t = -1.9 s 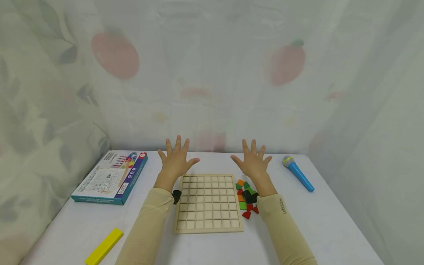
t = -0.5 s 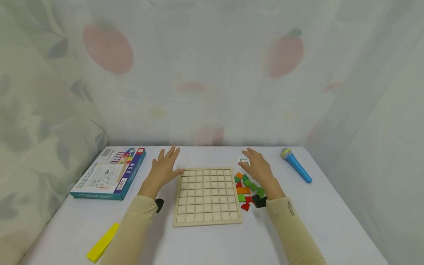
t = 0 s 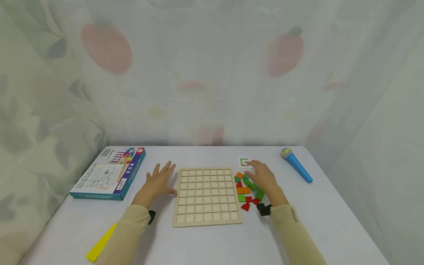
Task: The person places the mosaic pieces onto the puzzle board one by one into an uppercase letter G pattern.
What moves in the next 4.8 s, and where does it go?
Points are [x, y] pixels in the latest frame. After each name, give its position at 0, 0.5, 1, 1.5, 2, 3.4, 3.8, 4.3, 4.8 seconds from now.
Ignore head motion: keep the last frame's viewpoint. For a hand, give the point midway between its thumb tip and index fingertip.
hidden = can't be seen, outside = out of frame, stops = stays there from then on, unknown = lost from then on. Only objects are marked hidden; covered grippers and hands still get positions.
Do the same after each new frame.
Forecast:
dark green quarter-circle tile: [245, 177] [245, 177] [245, 177] [245, 177] [246, 176] [241, 170] [223, 168] [196, 170] [191, 176]
left hand: [170, 179] [172, 187] [174, 190] unknown
right hand: [243, 169] [242, 174] [240, 178] [241, 178] [242, 179] [236, 173] [218, 171] [192, 173] [187, 178]

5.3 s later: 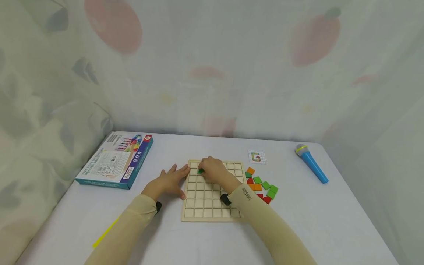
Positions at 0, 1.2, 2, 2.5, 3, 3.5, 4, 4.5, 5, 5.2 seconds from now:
light green square tile: [258, 180] hidden [258, 180] [260, 176] [240, 167] [213, 169] [208, 172] stops
right hand: [195, 173] [241, 168] [253, 181] [254, 179] [235, 169] [207, 170] [202, 172] [204, 172] [207, 170] [214, 168]

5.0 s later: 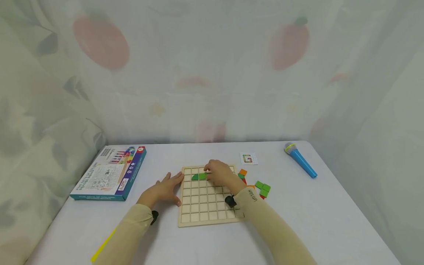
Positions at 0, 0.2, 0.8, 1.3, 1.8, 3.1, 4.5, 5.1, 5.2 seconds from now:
orange square tile: [243, 172] [243, 172] [244, 172] [245, 172] [246, 170] [210, 174] stops
right hand: [200, 174] [207, 172] [234, 172] [239, 175] [240, 173] [203, 178] [205, 175] [230, 171] [233, 173]

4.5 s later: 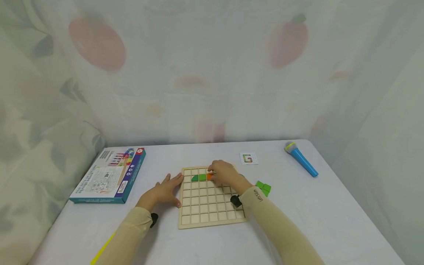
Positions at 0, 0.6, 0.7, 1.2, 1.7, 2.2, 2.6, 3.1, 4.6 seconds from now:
dark green quarter-circle tile: hidden hidden hidden [241, 174] [241, 174] [239, 168] [222, 170] [217, 173] [218, 176]
right hand: [204, 176] [230, 171] [233, 173] [234, 177] [235, 176] [232, 171] [217, 172] [210, 176] [226, 175]

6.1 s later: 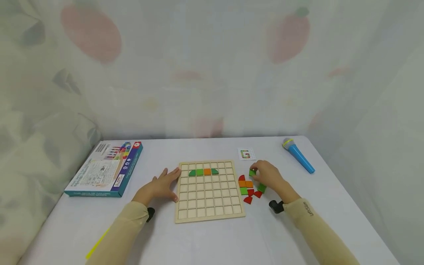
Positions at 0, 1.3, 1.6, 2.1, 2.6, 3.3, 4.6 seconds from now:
light green square tile: [252, 173] [192, 178] stops
orange square tile: [249, 184] [249, 184] [249, 184] [249, 184] [249, 184] [249, 184] [243, 177]
right hand: [246, 176] [186, 181] [185, 181] [186, 181] [190, 177] [241, 177] [238, 179]

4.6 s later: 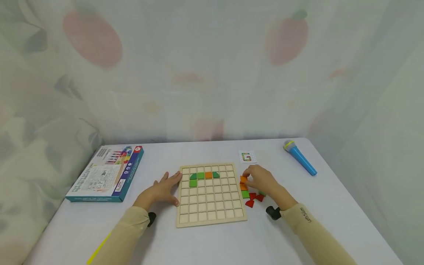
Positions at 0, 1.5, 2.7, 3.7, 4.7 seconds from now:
orange square tile: [244, 180] [193, 189] stops
right hand: [239, 182] [188, 193] [196, 186] [259, 183] [263, 186]

